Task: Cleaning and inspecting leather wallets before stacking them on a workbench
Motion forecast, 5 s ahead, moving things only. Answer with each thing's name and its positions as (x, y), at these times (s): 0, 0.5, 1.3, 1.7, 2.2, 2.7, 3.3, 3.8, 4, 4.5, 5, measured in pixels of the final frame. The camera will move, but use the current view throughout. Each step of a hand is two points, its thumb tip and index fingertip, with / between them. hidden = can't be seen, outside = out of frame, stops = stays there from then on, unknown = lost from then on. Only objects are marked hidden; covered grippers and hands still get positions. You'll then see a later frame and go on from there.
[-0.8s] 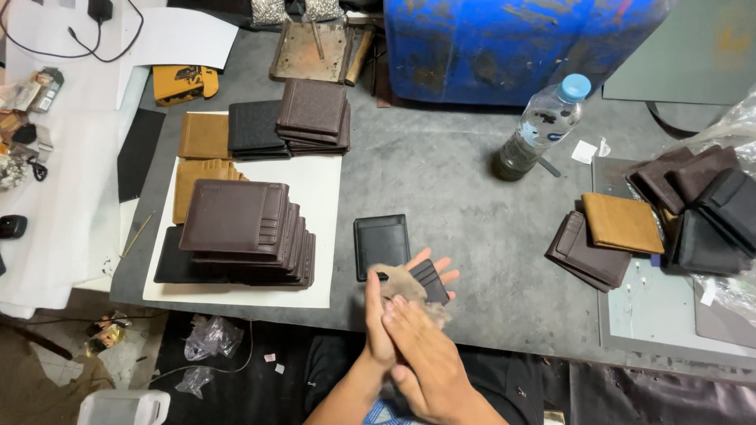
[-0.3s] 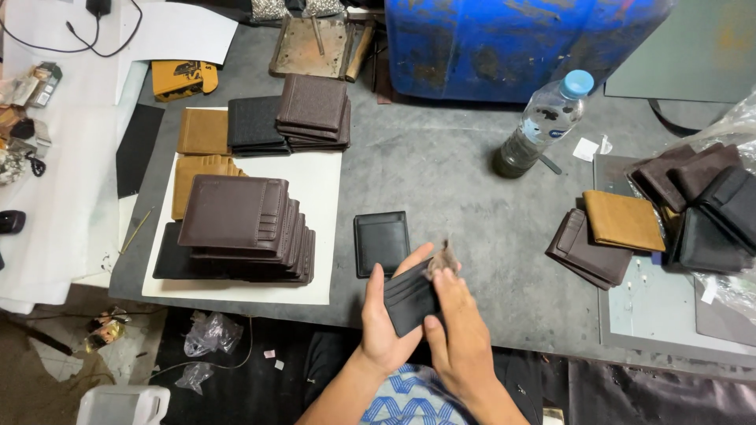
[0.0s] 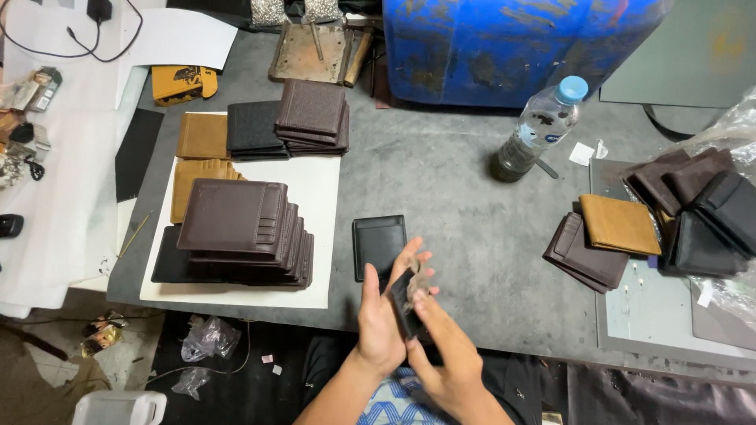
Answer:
slim black leather card holder: (404, 302) (421, 292) (411, 284) (413, 294) (420, 287) (411, 296) (412, 296) (399, 312) (403, 296) (408, 257) (402, 191)
small beige cleaning rag: (417, 284) (443, 349) (398, 291) (414, 287) (414, 280) (452, 281) (452, 305) (451, 327) (451, 335) (446, 306) (428, 249)
left hand: (373, 265)/(420, 241) (397, 284)/(426, 249) (367, 275)/(413, 242) (369, 281)/(420, 250) (367, 275)/(421, 247) (362, 275)/(422, 254) (375, 278)/(402, 260) (378, 274)/(399, 282) (391, 298)/(393, 285) (376, 268)/(366, 244) (406, 274)/(370, 216)
right hand: (408, 338)/(420, 307) (434, 312)/(441, 292) (398, 369)/(392, 295) (405, 351)/(398, 285) (401, 365)/(398, 301) (466, 308)/(463, 291) (435, 310)/(428, 297) (410, 299)/(408, 281) (428, 294)/(430, 290) (418, 266)/(420, 264) (407, 208)/(425, 166)

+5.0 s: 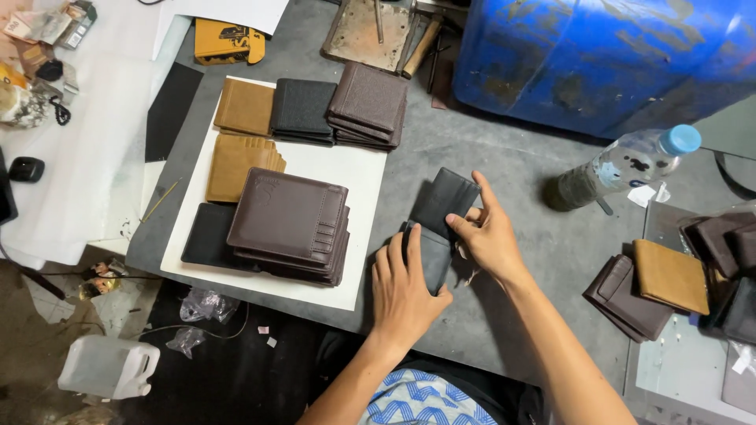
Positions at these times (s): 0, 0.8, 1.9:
slim black leather card holder: (446, 202) (495, 261) hidden
black leather wallet: (428, 256) (446, 295) (475, 324)
small beige cleaning rag: (464, 267) (507, 323) (485, 374)
left hand: (438, 290)/(413, 226) (447, 325)/(458, 274) (470, 353)/(460, 301)
right hand: (449, 222)/(475, 180) (505, 275)/(519, 241) (491, 341)/(499, 301)

